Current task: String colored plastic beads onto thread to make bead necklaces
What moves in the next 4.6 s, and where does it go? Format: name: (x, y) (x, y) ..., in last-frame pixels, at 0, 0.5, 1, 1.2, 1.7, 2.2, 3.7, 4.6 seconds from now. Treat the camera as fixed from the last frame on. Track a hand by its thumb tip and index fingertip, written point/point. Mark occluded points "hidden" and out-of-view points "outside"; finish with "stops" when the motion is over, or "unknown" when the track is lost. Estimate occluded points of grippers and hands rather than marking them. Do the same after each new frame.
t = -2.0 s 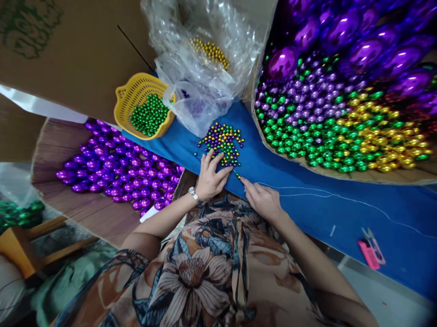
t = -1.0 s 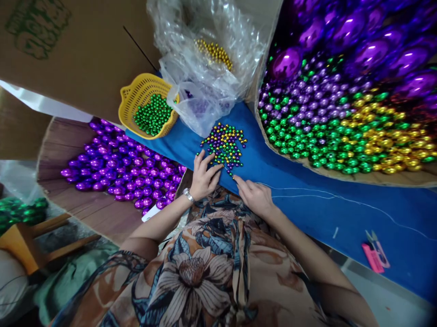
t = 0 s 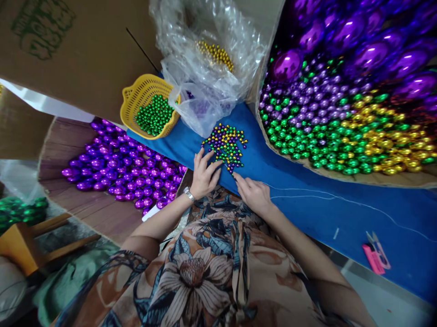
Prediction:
needle and thread with strung beads: (231, 173) (231, 173) (234, 174) (238, 175) (239, 177) (231, 173) (221, 175) (230, 174)
left hand: (219, 170)/(223, 163) (218, 170)/(222, 163) (223, 173)/(225, 166) (226, 174)/(228, 168) (228, 176)/(233, 170) (221, 175)/(225, 168) (210, 172)/(212, 167) (220, 176)/(224, 168)
right hand: (240, 183)/(233, 173) (239, 183)/(233, 173) (243, 187)/(236, 177) (247, 189)/(241, 179) (245, 188)/(242, 177) (236, 184)/(234, 174) (229, 187)/(227, 178) (237, 188)/(233, 178)

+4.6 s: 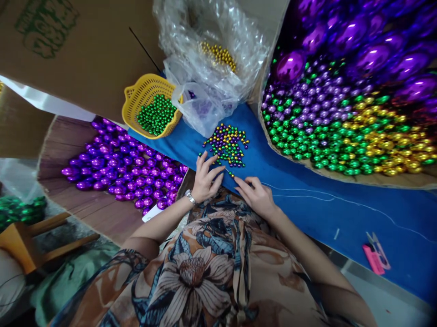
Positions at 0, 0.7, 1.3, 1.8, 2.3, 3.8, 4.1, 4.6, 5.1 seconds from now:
left hand: (222, 175)/(225, 168) (224, 173)/(230, 166) (225, 170)/(230, 161) (223, 171)/(227, 163) (227, 171)/(229, 166) (221, 165)/(221, 163) (222, 168)/(224, 162) (223, 172)/(226, 166) (218, 170)/(220, 165)

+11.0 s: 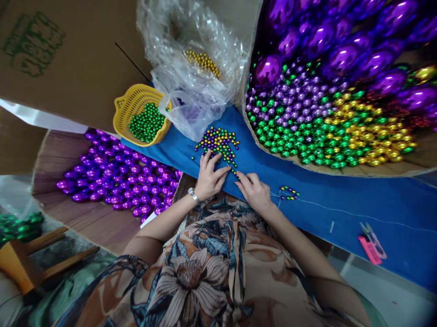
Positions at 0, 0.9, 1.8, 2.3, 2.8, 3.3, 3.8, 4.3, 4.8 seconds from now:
needle and thread with strung beads: (235, 174) (238, 172) (242, 167) (242, 171) (242, 168) (242, 166) stops
left hand: (225, 174)/(230, 168) (226, 173)/(230, 165) (229, 163)/(230, 155) (229, 165)/(230, 157) (225, 166)/(227, 160) (230, 162)/(233, 156) (229, 162)/(233, 156) (229, 161)/(231, 153) (228, 159)/(231, 153)
right hand: (238, 183)/(237, 173) (242, 182)/(241, 174) (245, 177)/(246, 167) (243, 180)/(246, 168) (244, 177)/(246, 169) (244, 175)/(245, 167) (245, 176)/(245, 169) (243, 173)/(244, 164) (243, 172)/(243, 163)

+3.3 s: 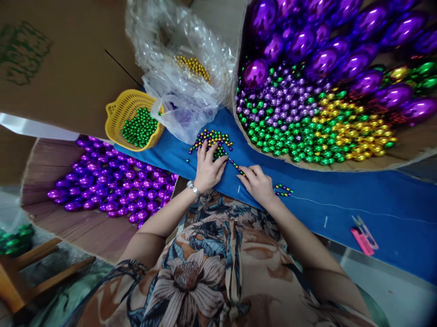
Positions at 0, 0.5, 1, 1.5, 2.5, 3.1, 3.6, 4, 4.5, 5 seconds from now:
needle and thread with strung beads: (236, 166) (236, 167) (235, 164) (235, 164) (237, 171) (235, 171) (236, 173) (238, 174) (244, 173) (229, 174)
left hand: (224, 163)/(227, 157) (223, 163)/(227, 157) (224, 162)/(225, 154) (222, 161)/(225, 154) (221, 167)/(226, 162) (222, 168)/(225, 164) (223, 164)/(224, 161) (223, 163)/(221, 164) (215, 161)/(213, 163) (223, 170)/(222, 171)
right hand: (239, 176)/(240, 168) (240, 177)/(240, 169) (238, 174)/(238, 165) (238, 173)/(238, 164) (240, 180)/(241, 172) (238, 181)/(238, 171) (237, 181)/(237, 169) (240, 184)/(241, 168) (261, 183)/(261, 180) (236, 182)/(232, 173)

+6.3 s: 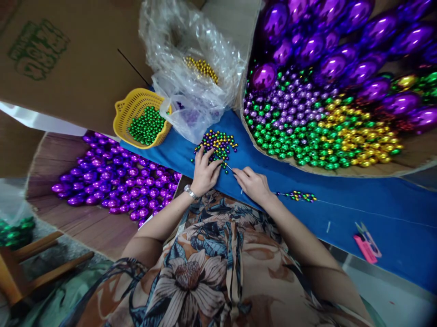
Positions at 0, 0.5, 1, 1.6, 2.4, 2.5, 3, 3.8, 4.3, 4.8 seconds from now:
needle and thread with strung beads: (230, 168) (232, 164) (231, 164) (230, 163) (232, 162) (232, 161) (234, 158) (232, 159) (231, 160) (235, 166)
left hand: (220, 167)/(222, 161) (222, 165)/(224, 160) (223, 166)/(225, 161) (223, 165)/(225, 159) (224, 162)/(227, 158) (225, 162)/(227, 157) (224, 160)/(227, 152) stops
right hand: (236, 176)/(232, 170) (238, 174)/(235, 167) (236, 173)/(234, 166) (235, 172)/(233, 165) (235, 171)/(234, 162) stops

